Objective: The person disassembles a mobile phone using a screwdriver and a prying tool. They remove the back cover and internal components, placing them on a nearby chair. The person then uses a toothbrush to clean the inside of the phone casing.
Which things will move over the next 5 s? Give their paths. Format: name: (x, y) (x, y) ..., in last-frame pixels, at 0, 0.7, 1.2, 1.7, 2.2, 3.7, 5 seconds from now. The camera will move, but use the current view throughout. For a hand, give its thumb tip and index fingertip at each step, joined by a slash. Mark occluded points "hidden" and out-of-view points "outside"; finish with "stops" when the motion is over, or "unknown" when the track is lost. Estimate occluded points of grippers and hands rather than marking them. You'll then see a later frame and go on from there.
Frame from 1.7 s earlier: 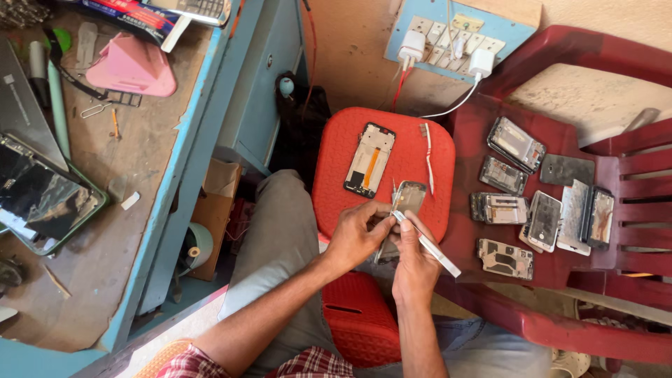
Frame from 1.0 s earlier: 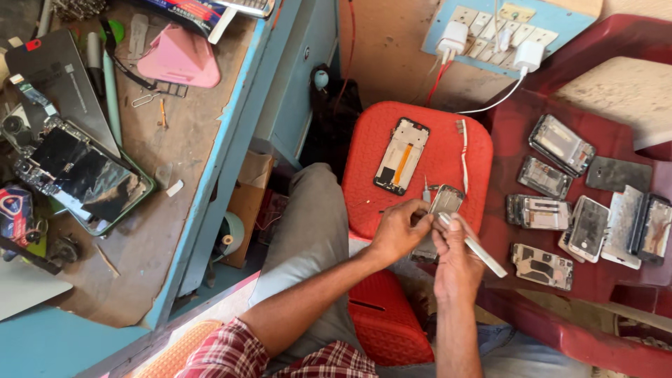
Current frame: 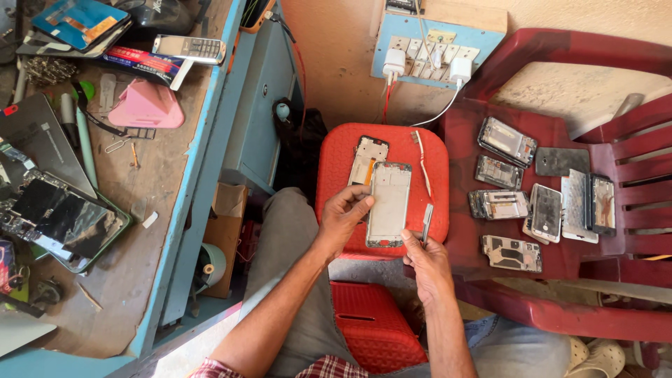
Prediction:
phone display frame with pale panel and dark rim: (388, 205) (386, 202) (412, 220) outside hidden hidden hidden
left hand: (371, 200)/(373, 194) (366, 197)/(371, 190) (390, 218)/(393, 212) (357, 196)/(358, 191) (312, 216)/(311, 209) (364, 233)/(364, 233) (341, 215)/(344, 213)
right hand: (405, 234)/(402, 236) (421, 230)/(433, 214) (424, 264)/(419, 257) outside (533, 322)/(527, 317) unknown

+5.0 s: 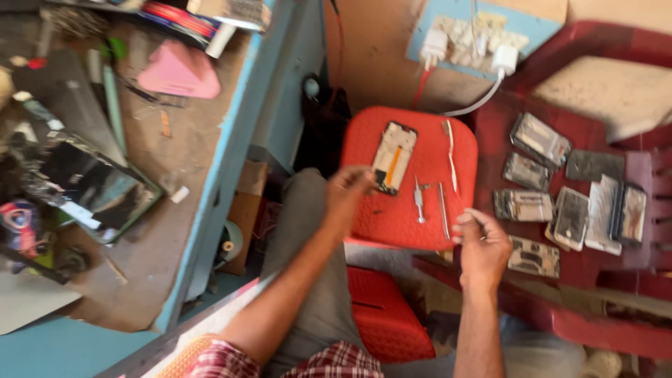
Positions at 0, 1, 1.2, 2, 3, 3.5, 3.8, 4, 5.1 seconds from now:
left hand: (373, 175)/(375, 172) (369, 175)/(370, 172) (369, 177)/(370, 173) (381, 201)/(385, 198) (389, 204)/(392, 208) (389, 195)/(394, 193) (379, 194)/(380, 196) (372, 201)/(373, 203) (377, 229)/(376, 221)
right hand: (464, 216)/(465, 210) (394, 198)/(400, 203) (395, 200)/(400, 205) (325, 167)/(325, 158) (412, 212)/(412, 202) (382, 202)/(378, 193) (382, 215)/(381, 197) (415, 233)/(417, 212) outside

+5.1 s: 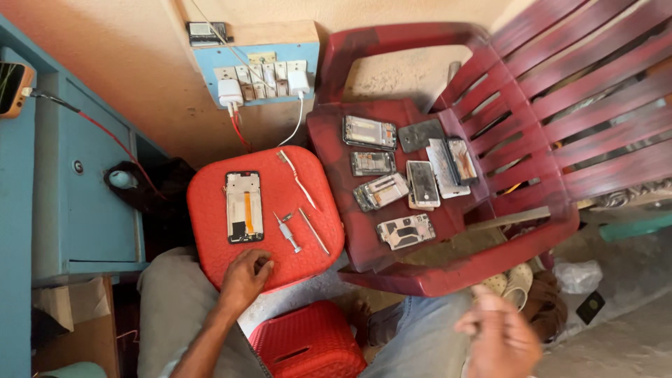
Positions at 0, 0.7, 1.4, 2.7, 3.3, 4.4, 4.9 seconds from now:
beige phone midframe with black patches: (406, 231) (406, 231) (406, 231) (406, 231) (421, 224) (386, 101) (381, 122)
left hand: (269, 263)/(266, 255) (303, 272)/(305, 263) (297, 278)/(298, 267) (318, 284)/(321, 274) (403, 249)/(401, 218) (361, 101)/(364, 107) (361, 139)/(363, 94)
right hand: (483, 300)/(479, 292) (517, 313)/(527, 306) (507, 307)/(499, 287) (515, 324)/(507, 322) (450, 318)/(444, 318) unknown

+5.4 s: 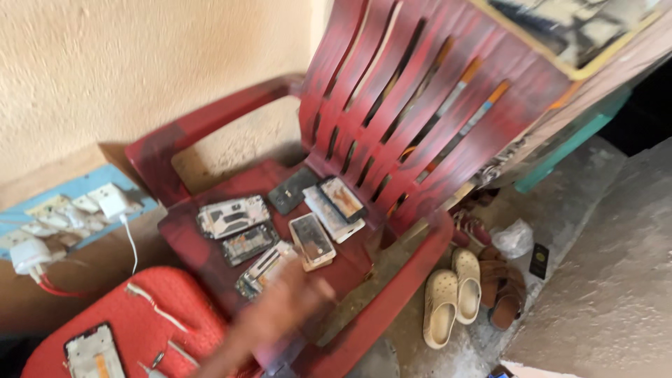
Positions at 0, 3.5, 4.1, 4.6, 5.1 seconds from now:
white and silver phone chassis: hidden outside (445, 80) (231, 356) (232, 368)
black and grey phone panel: hidden hidden hidden (192, 349) (192, 368)
right hand: (446, 350)/(442, 356) outside (494, 136)/(503, 86) outside/(255, 360) outside/(251, 366)

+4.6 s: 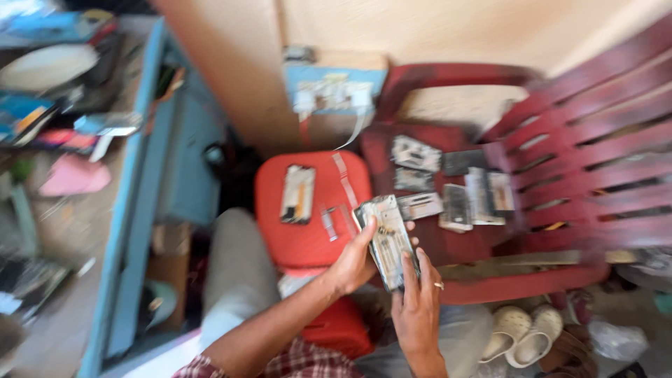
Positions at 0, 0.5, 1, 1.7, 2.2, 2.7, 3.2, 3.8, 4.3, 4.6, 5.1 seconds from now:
white and silver phone chassis: (388, 242) (350, 251) (361, 238) (367, 234) (340, 240) (313, 228) (297, 226) (297, 227) (302, 225) (304, 223) (334, 234)
black and grey phone panel: (365, 219) (317, 233) (304, 223) (303, 220) (292, 217) (315, 211) (311, 209) (311, 209) (308, 210) stops
left hand: (372, 217)/(403, 215) (322, 218)/(346, 224) (319, 224)/(310, 207) (319, 223)/(307, 204) (326, 217)/(337, 214) (315, 212)/(333, 212) (306, 213)/(324, 215) (305, 213)/(323, 218) (311, 210)/(330, 211) (313, 210)/(331, 209) (314, 210)/(331, 215)
right hand: (403, 289)/(409, 254) (361, 270)/(362, 259) (367, 261)/(369, 251) (372, 257)/(376, 247) (345, 262)/(351, 252) (346, 266)/(347, 255) (371, 263)/(370, 255) (372, 264)/(371, 255) (364, 265)/(363, 257) (360, 264)/(359, 257) (337, 258)/(336, 247)

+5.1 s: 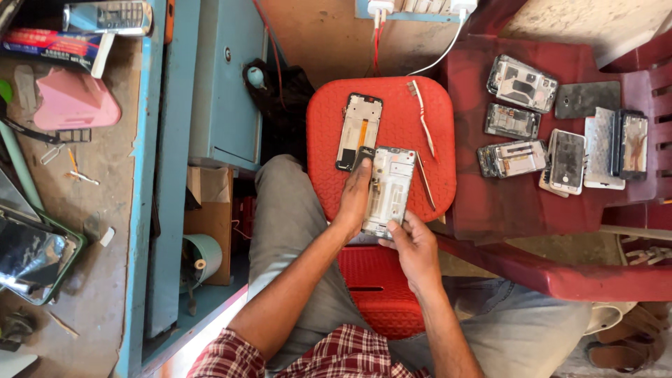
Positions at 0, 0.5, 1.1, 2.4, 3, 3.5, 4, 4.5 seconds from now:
white and silver phone chassis: (388, 192) (394, 189) (400, 187) (440, 186) (443, 185) (423, 188) (413, 190) (412, 190)
left hand: (364, 162)/(383, 167) (360, 159)/(384, 171) (377, 170)/(381, 165) (368, 184)/(377, 150) (349, 152)/(350, 136) (397, 189)/(396, 171) (400, 194)/(400, 175) (394, 185)/(393, 179)
right hand: (392, 222)/(389, 207) (398, 220)/(395, 204) (405, 218)/(402, 202) (440, 217)/(436, 202) (442, 216)/(439, 201) (426, 219)/(422, 203) (417, 221)/(417, 202) (417, 222)/(414, 204)

